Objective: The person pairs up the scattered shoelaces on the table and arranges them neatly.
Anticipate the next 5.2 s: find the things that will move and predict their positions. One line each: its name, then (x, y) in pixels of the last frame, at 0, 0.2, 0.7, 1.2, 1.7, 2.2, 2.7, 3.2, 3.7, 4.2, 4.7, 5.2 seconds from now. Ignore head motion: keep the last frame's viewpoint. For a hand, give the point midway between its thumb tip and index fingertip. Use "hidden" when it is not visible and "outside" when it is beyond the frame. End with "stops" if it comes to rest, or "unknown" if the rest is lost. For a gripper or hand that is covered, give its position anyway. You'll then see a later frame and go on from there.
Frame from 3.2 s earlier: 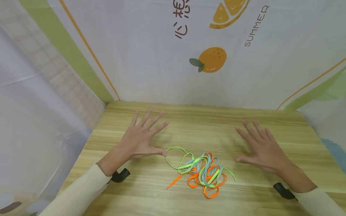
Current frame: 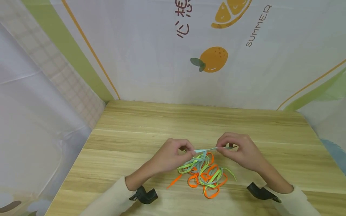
light blue shoelace: (203, 151) (201, 149) (201, 147) (206, 145) (210, 143) (214, 140) (214, 136) (213, 133) (212, 134) (211, 132) (210, 130) (210, 128)
left hand: (192, 155) (189, 153) (184, 150) (182, 149) (179, 147) (176, 145) (162, 137) (153, 129) (147, 127) (142, 123) (139, 122) (137, 121)
right hand: (215, 151) (220, 149) (234, 146) (245, 144) (255, 140) (264, 136) (270, 139) (273, 140) (273, 140) (276, 140) (279, 138) (280, 136)

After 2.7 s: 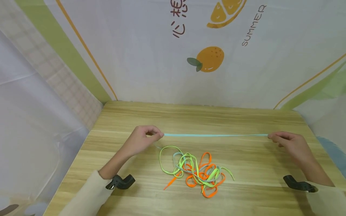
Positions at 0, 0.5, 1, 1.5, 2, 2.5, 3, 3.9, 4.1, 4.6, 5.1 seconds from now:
light blue shoelace: (212, 136) (211, 133) (210, 133) (208, 131) (208, 129) (208, 128) (207, 126) (209, 122) (209, 121) (207, 118) (206, 117)
left hand: (160, 137) (151, 129) (145, 127) (139, 124) (137, 122) (134, 122) (135, 120) (138, 119) (139, 118) (140, 113) (143, 112)
right hand: (267, 137) (270, 138) (270, 139) (273, 138) (276, 136) (276, 135) (277, 133) (276, 127) (276, 125) (272, 122) (268, 121)

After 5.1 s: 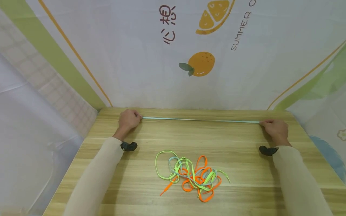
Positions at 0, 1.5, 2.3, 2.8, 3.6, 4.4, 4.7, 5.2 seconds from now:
left hand: (138, 117) (140, 118) (144, 123) (156, 135) (180, 166) (183, 180) stops
right hand: (262, 122) (256, 124) (248, 126) (236, 134) (208, 164) (200, 188) (198, 189) (197, 186)

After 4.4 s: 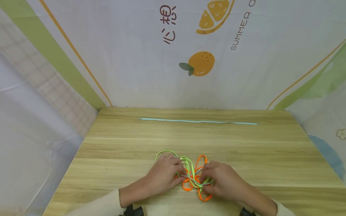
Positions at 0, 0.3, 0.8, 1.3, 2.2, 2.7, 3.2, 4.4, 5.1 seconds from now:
light blue shoelace: (190, 178) (191, 178) (192, 177) (195, 168) (200, 154) (204, 149) (205, 145) (203, 136) (203, 132)
left hand: (183, 179) (182, 179) (182, 177) (180, 170) (168, 157) (164, 154) (155, 147) (139, 135) (134, 131)
right hand: (200, 187) (198, 188) (197, 185) (204, 174) (227, 156) (240, 149) (249, 146) (263, 138) (268, 136)

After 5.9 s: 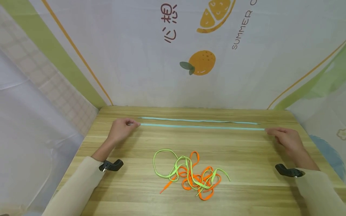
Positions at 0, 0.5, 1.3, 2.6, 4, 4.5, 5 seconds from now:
left hand: (135, 124) (137, 122) (139, 120) (136, 120) (162, 135) (173, 150) (177, 161)
right hand: (264, 130) (259, 128) (256, 125) (260, 125) (226, 138) (203, 152) (192, 159)

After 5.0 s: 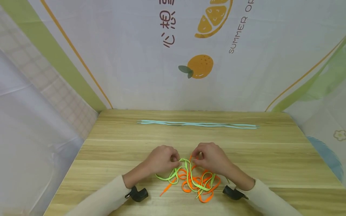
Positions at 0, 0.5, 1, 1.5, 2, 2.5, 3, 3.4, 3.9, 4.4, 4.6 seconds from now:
neon green shoelace: (190, 173) (188, 162) (190, 160) (189, 155) (194, 148) (201, 147) (206, 146) (205, 144) (203, 143) stops
left hand: (176, 163) (179, 164) (181, 165) (180, 158) (178, 157) (169, 152) (162, 147) (152, 142) (142, 140) (134, 137) (132, 137)
right hand: (191, 161) (187, 163) (189, 162) (191, 159) (206, 147) (228, 148) (245, 151) (252, 150) (257, 150) (265, 149) (267, 149)

